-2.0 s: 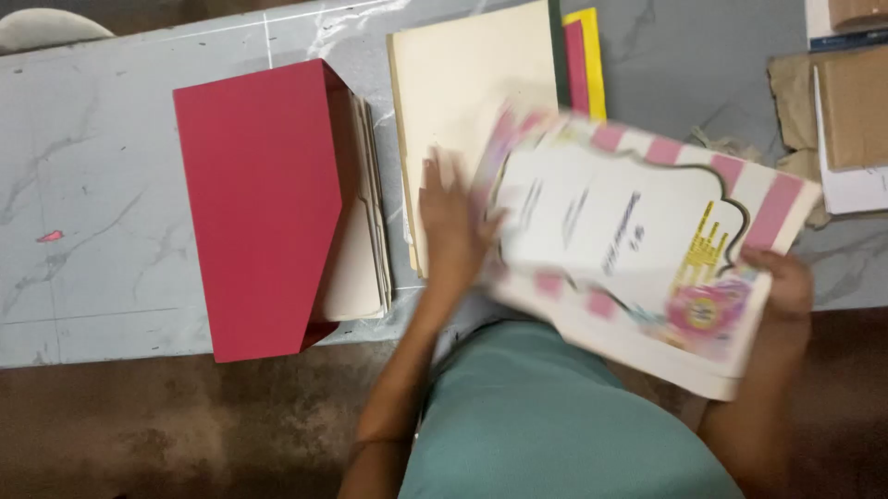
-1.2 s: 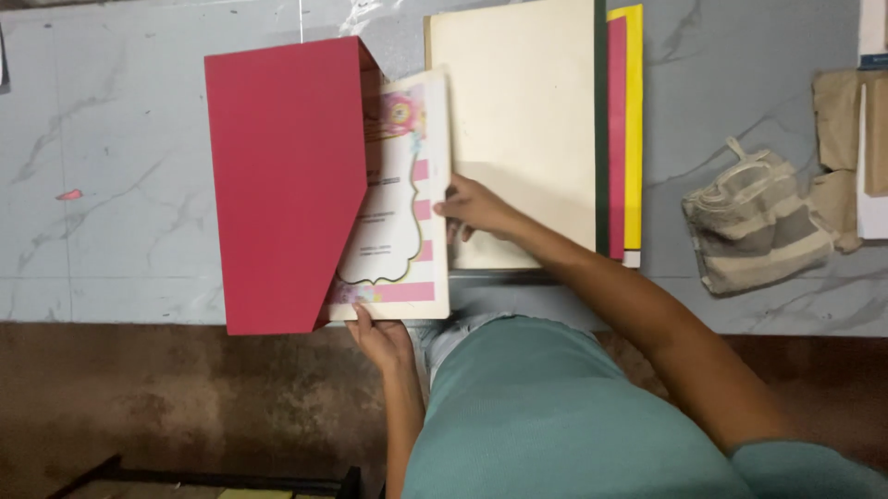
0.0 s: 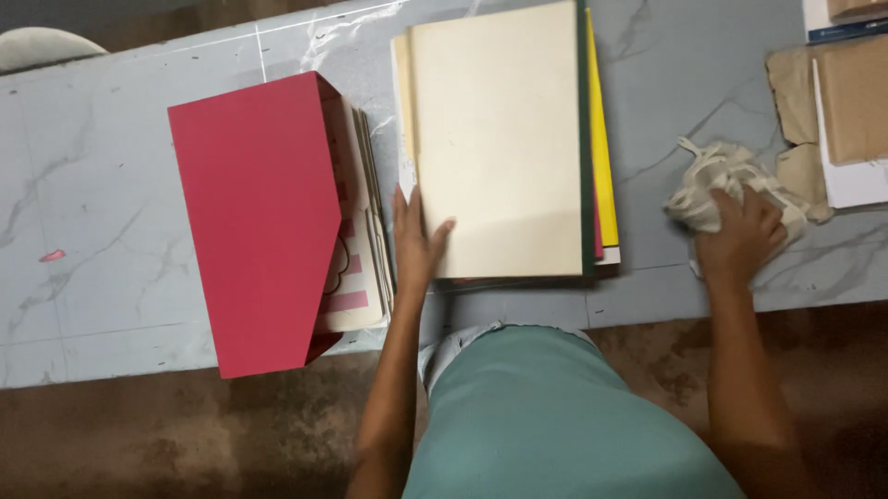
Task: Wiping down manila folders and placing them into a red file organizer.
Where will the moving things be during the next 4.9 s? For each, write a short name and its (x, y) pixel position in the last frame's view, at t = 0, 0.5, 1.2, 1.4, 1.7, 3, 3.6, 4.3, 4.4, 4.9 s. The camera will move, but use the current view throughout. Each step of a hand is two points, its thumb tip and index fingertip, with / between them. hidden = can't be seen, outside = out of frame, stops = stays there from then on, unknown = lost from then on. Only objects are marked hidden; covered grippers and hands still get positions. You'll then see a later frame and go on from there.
cream folder with green spine: (499, 144) (518, 142) (515, 149) (520, 147) (516, 141) (513, 135) (507, 140) stops
gray striped cloth: (731, 198) (550, 181) (537, 126) (537, 247) (545, 216) (519, 206) (483, 50) (460, 157) (462, 95) (461, 150)
left hand: (455, 221)/(415, 185) (459, 220)/(437, 187) (456, 220)/(431, 188) (456, 219)/(411, 193) (457, 219)/(405, 194) (453, 214)/(416, 184) (476, 281)/(413, 206) (474, 275)/(420, 205) (474, 276)/(418, 206) (474, 266)/(418, 201)
right hand: (709, 220)/(715, 192) (510, 238)/(510, 174) (480, 162)/(501, 98) (495, 297)/(489, 238) (505, 255)/(525, 188) (471, 242)/(482, 182) (429, 73)/(453, 9) (427, 200)/(411, 147) (421, 134)/(417, 74) (424, 186)/(411, 127)

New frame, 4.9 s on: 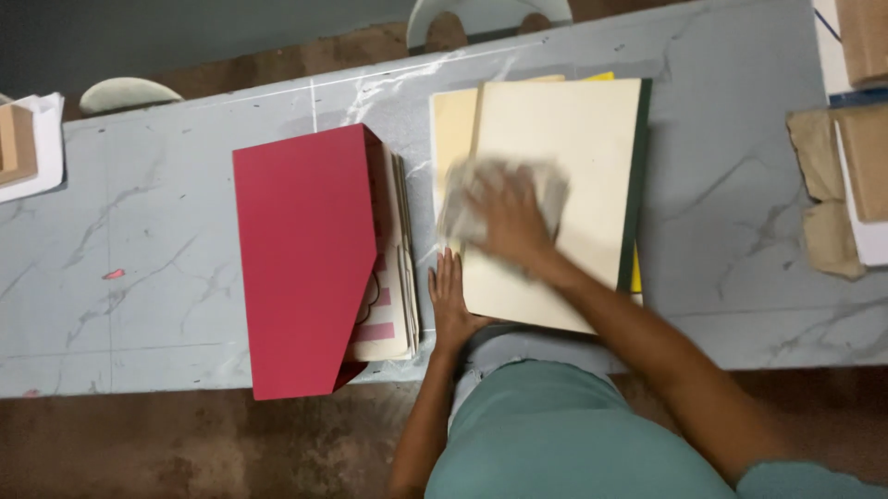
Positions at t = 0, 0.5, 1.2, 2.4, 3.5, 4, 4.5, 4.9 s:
cream folder with green spine: (551, 202) (548, 202) (552, 208) (550, 194) (553, 194) (564, 195) (560, 211) (562, 178)
gray striped cloth: (505, 211) (545, 294) (609, 104) (720, 268) (720, 243) (530, 254) (534, 113) (555, 256)
left hand: (510, 319)/(459, 254) (501, 307)/(456, 253) (518, 322)/(464, 252) (516, 317)/(462, 251) (450, 254)/(445, 235) (454, 259)/(451, 239) (453, 265)/(449, 245) (452, 243)/(453, 224)
right hand: (466, 240)/(458, 187) (523, 342)/(503, 285) (562, 113)/(585, 58) (612, 167)/(634, 144) (688, 254)/(709, 223) (502, 298)/(494, 255) (501, 143)/(498, 103) (529, 307)/(517, 264)

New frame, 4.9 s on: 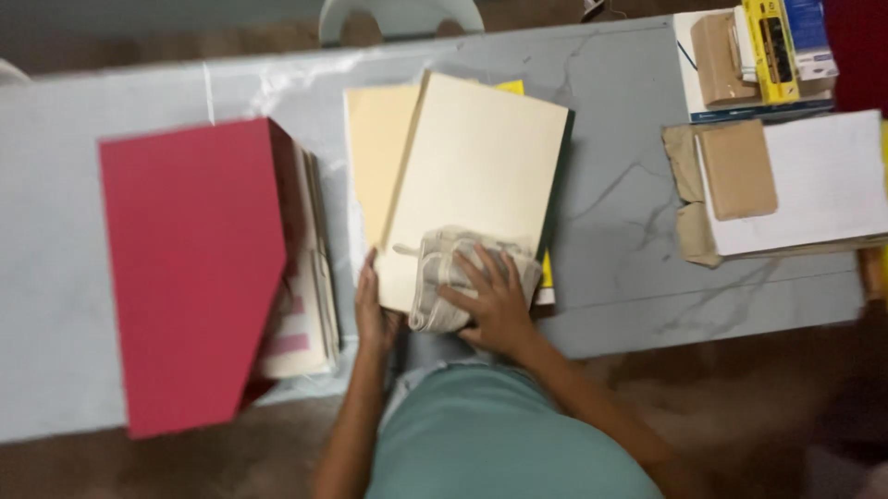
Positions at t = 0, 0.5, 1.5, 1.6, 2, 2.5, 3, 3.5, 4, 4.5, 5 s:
cream folder with green spine: (473, 204) (474, 221) (490, 227) (488, 221) (492, 229) (490, 224) (496, 218) (472, 211) (471, 212) (471, 221) (477, 220)
gray striped cloth: (473, 280) (500, 265) (460, 299) (453, 263) (432, 130) (508, 285) (546, 143) (413, 184) (544, 268) (417, 185) (512, 138)
left hand: (369, 273)/(369, 253) (403, 311)/(378, 279) (380, 290)/(423, 282) (394, 290)/(423, 289) (420, 297)/(419, 288) (405, 298)/(417, 294) (445, 302)/(428, 273) (439, 302)/(420, 275) (439, 304)/(423, 279) (433, 309)/(418, 286) (431, 304)/(414, 280)
right hand: (452, 332)/(438, 290) (474, 299)/(470, 254) (449, 356)/(429, 312) (433, 319)/(417, 270) (407, 156)/(401, 114) (492, 340)/(477, 292) (521, 152)/(542, 115) (398, 233)/(374, 196) (523, 301)/(522, 260) (401, 228)/(382, 188) (483, 158)/(501, 113)

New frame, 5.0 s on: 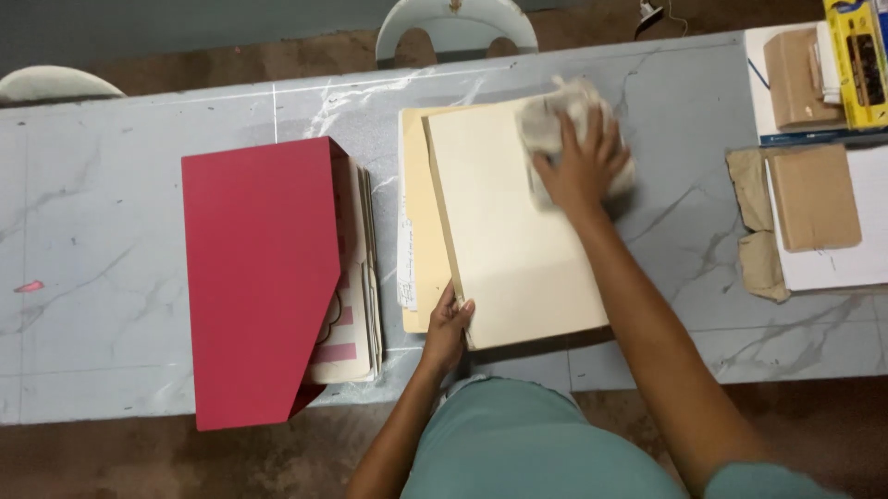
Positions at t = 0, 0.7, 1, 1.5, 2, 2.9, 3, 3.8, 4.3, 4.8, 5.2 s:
cream folder with green spine: (523, 222) (520, 219) (544, 228) (577, 229) (537, 301) (400, 267) (402, 270) (368, 277) (354, 288) stops
gray striped cloth: (573, 143) (618, 325) (720, 282) (720, 282) (720, 282) (720, 282) (720, 282) (720, 282) (720, 282) (720, 282) (720, 262)
left hand: (469, 303)/(453, 277) (477, 306)/(459, 276) (519, 310)/(520, 306) (539, 290)/(539, 289) (411, 315)/(408, 309) (401, 393)/(387, 370) (411, 404)/(399, 387) (400, 380)/(406, 371) (371, 371)/(386, 362) (452, 391)/(445, 389) (439, 252)/(408, 228)
right hand: (536, 158)/(561, 112) (589, 368)/(582, 311) (694, 321)/(706, 323) (634, 335)/(646, 303) (666, 316)/(663, 278) (445, 266)/(464, 215) (452, 276)/(463, 219) (400, 301)/(410, 251) (360, 303)/(372, 257) (478, 312)/(455, 279) (660, 273)/(691, 237)

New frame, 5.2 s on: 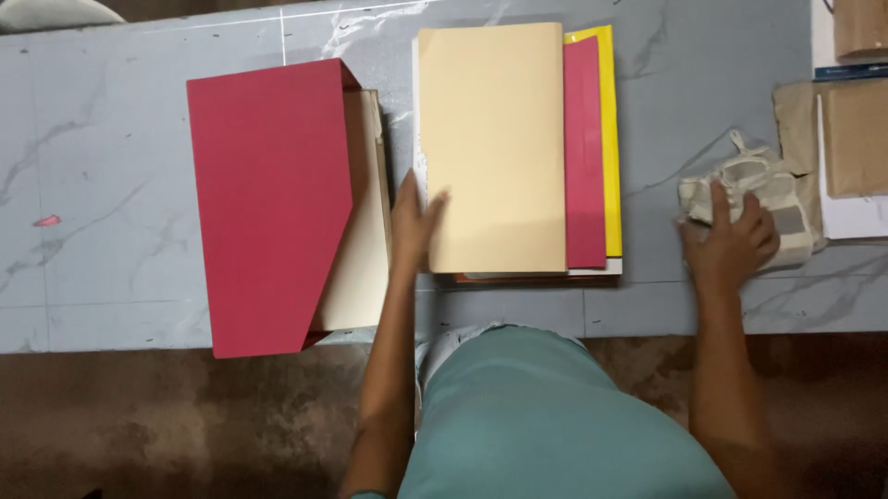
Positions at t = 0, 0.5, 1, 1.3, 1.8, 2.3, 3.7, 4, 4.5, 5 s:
gray striped cloth: (746, 208) (562, 220) (531, 63) (528, 71) (521, 248) (451, 76) (459, 63) (504, 167) (539, 173) (528, 34)
left hand: (446, 195)/(414, 169) (457, 213)/(418, 180) (446, 228)/(420, 197) (447, 223)/(419, 193) (424, 216)/(421, 193) (419, 224)/(419, 201) (429, 224)/(417, 204) (429, 216)/(417, 195) (443, 219)/(416, 194) (432, 214)/(413, 193)
right hand: (679, 223)/(716, 184) (536, 262)/(548, 214) (486, 85)/(492, 38) (488, 101)/(492, 50) (500, 302)/(472, 248) (414, 111)/(412, 66) (421, 95)/(424, 39) (473, 206)/(463, 151) (504, 202)/(503, 149) (481, 47)/(505, 1)

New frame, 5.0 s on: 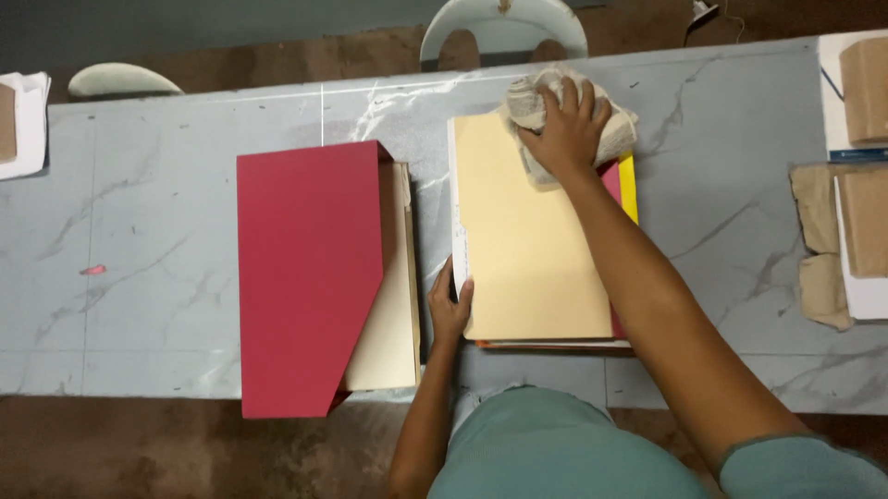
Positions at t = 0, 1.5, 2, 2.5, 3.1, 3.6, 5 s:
gray striped cloth: (569, 122) (521, 206) (503, 250) (564, 116) (674, 312) (775, 310) (775, 310)
tan manila folder: (531, 226) (531, 226) (531, 226) (531, 226) (531, 226) (556, 229) (633, 249)
left hand: (470, 281)/(452, 259) (453, 272)/(454, 249) (433, 273)/(458, 266) (457, 273)/(454, 255) (466, 265)/(461, 247) (494, 258)/(465, 218) (497, 286)/(486, 252)
right hand: (520, 126)/(545, 87) (487, 238)/(480, 188) (470, 287)/(459, 239) (511, 121)/(537, 78) (652, 328)/(641, 296) (618, 249)/(642, 213) (817, 290)/(861, 264)

